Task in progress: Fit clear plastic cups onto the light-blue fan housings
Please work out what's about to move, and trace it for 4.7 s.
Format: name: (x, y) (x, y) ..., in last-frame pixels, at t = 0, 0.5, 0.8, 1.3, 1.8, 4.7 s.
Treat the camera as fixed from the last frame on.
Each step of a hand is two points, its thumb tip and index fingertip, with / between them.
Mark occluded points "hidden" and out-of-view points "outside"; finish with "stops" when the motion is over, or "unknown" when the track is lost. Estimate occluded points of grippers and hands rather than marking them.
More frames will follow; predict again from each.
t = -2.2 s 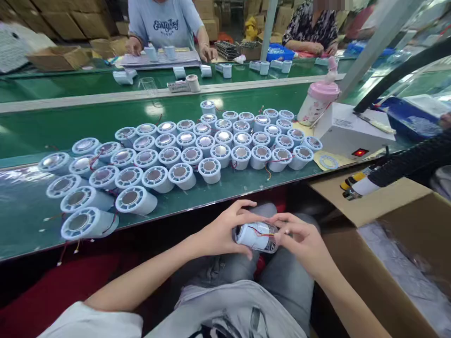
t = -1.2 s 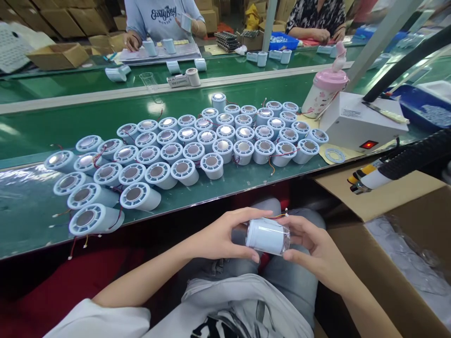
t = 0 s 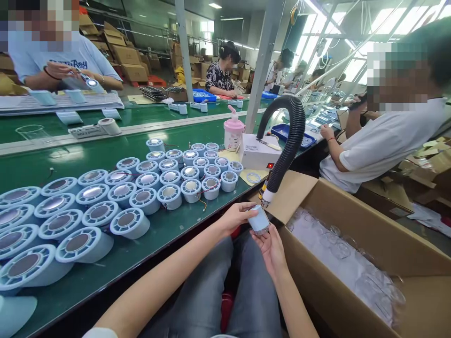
light-blue fan housing: (258, 219) (249, 233) (239, 262) (233, 287) (231, 298) hidden
clear plastic cup: (261, 223) (258, 237) (248, 264) (243, 287) (241, 298) hidden
light-blue fan housing: (130, 223) (130, 223) (130, 223) (130, 223) (130, 223) (180, 264)
left hand: (262, 212)/(263, 206) (245, 249)/(251, 216) (234, 291)/(245, 242) (226, 333)/(241, 262) outside/(237, 274) (171, 266)/(184, 253)
right hand: (271, 223)/(262, 221) (259, 250)/(262, 232) (253, 279)/(252, 252) (254, 280)/(248, 267) (247, 265)/(240, 299) unknown

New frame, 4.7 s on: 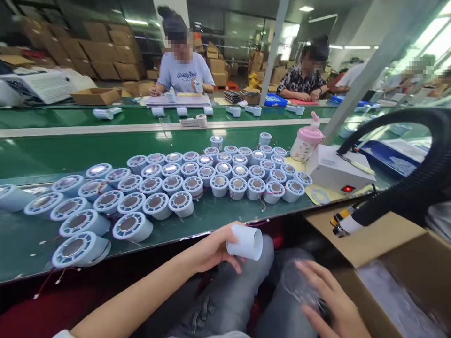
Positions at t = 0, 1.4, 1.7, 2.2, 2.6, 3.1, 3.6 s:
light-blue fan housing: (245, 242) (273, 279) (275, 284) (277, 286) (277, 287) (275, 290) (273, 286)
clear plastic cup: hidden (284, 286) (285, 289) (287, 292) (287, 293) (286, 296) (282, 291)
left hand: (242, 240)/(247, 235) (270, 313)/(281, 257) (269, 320)/(285, 261) (266, 323)/(287, 265) (266, 323)/(286, 265) (265, 327)/(287, 274) (269, 313)/(278, 261)

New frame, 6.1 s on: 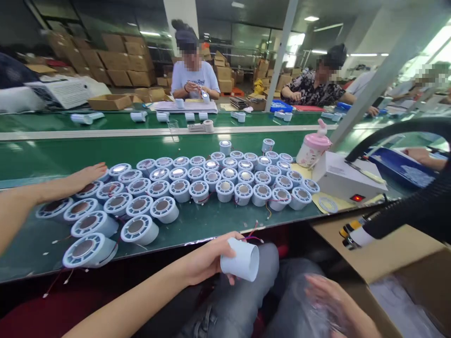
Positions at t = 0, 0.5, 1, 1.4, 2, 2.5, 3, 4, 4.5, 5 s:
light-blue fan housing: (240, 259) (264, 278) (271, 283) (273, 288) (275, 293) (277, 295) (271, 267) (293, 286) (295, 276) (297, 264)
clear plastic cup: (316, 300) (283, 289) (282, 289) (283, 294) (285, 300) (285, 302) (320, 302) hidden hidden hidden
left hand: (238, 253)/(243, 245) (273, 296)/(274, 271) (271, 314)/(278, 264) (271, 324)/(283, 265) (268, 334)/(285, 273) (265, 333)/(285, 276) (258, 287)/(265, 252) (278, 267)/(282, 263) unknown
right hand: (317, 316)/(306, 281) (277, 301)/(279, 308) (288, 297)/(286, 288) (286, 318)/(284, 286) (294, 310)/(286, 282) (296, 301)/(287, 282) (344, 312)/(331, 289) outside outside (414, 333)/(387, 312)

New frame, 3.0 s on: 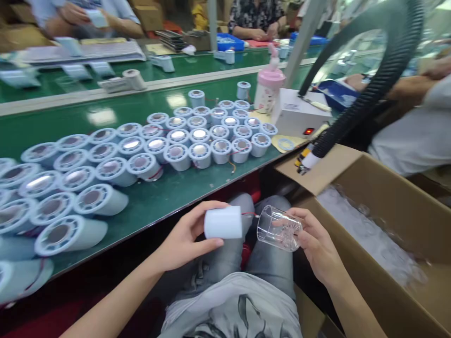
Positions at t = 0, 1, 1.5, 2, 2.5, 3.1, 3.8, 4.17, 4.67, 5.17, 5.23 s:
light-blue fan housing: (223, 223) (246, 225) (246, 220) (246, 215) (244, 223) (247, 223) (247, 239) (248, 240) (249, 242) (246, 236) (247, 237)
clear plastic cup: hidden hidden hidden (327, 218) (261, 226) (256, 224) (259, 239) (258, 239) (259, 242) (256, 236) (256, 237)
left hand: (225, 241)/(227, 209) (247, 215)/(250, 211) unknown
right hand: (295, 229)/(286, 216) outside (360, 204)/(356, 207) (339, 220)/(324, 214) (257, 237)/(258, 239) (260, 242)/(254, 224) (265, 248)/(259, 224) (266, 232)/(259, 224) (262, 216)/(253, 238) (261, 259)/(254, 228) (261, 258)/(253, 235)

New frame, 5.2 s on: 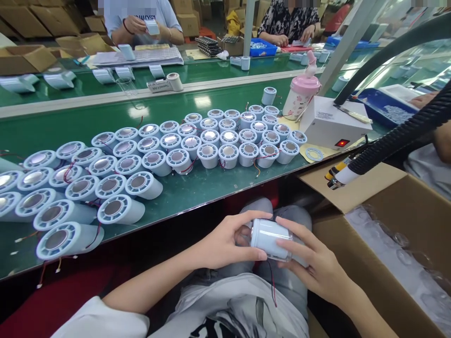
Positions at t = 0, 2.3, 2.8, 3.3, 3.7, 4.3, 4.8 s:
light-blue fan housing: (180, 161) (176, 177) (240, 233) (252, 229) (257, 228) (268, 221) (313, 189)
clear plastic cup: hidden hidden (290, 239) (264, 235) (267, 230) (279, 225) (320, 194)
left hand: (269, 263)/(273, 217) (176, 167)/(177, 166) (248, 210)/(251, 222) (259, 255)/(264, 218) (261, 249)/(265, 212) (269, 242)/(273, 198) (322, 188)/(318, 180)

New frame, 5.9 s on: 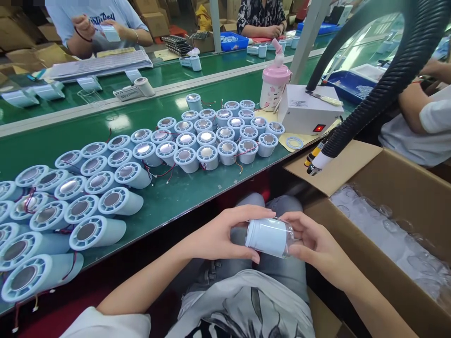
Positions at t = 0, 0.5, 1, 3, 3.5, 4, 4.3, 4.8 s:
light-blue fan housing: (266, 237) (267, 239) (266, 244) hidden outside stops
clear plastic cup: (278, 239) (278, 242) (277, 246) hidden (13, 211) stops
light-blue fan housing: (187, 160) (187, 160) (187, 160) (187, 160) (184, 170) (197, 217) (222, 238) (232, 225)
clear plastic cup: hidden hidden hidden hidden hidden (252, 236) (248, 213) (246, 228)
left hand: (261, 269)/(277, 216) (261, 274)/(279, 221) (259, 277)/(279, 223) (15, 205)/outside (199, 173)/(183, 164) (187, 199)/(206, 205) (233, 227)/(235, 224) (242, 249)/(243, 211)
right hand: (284, 246)/(279, 222) (287, 225)/(279, 238) (285, 227)/(275, 238) unknown

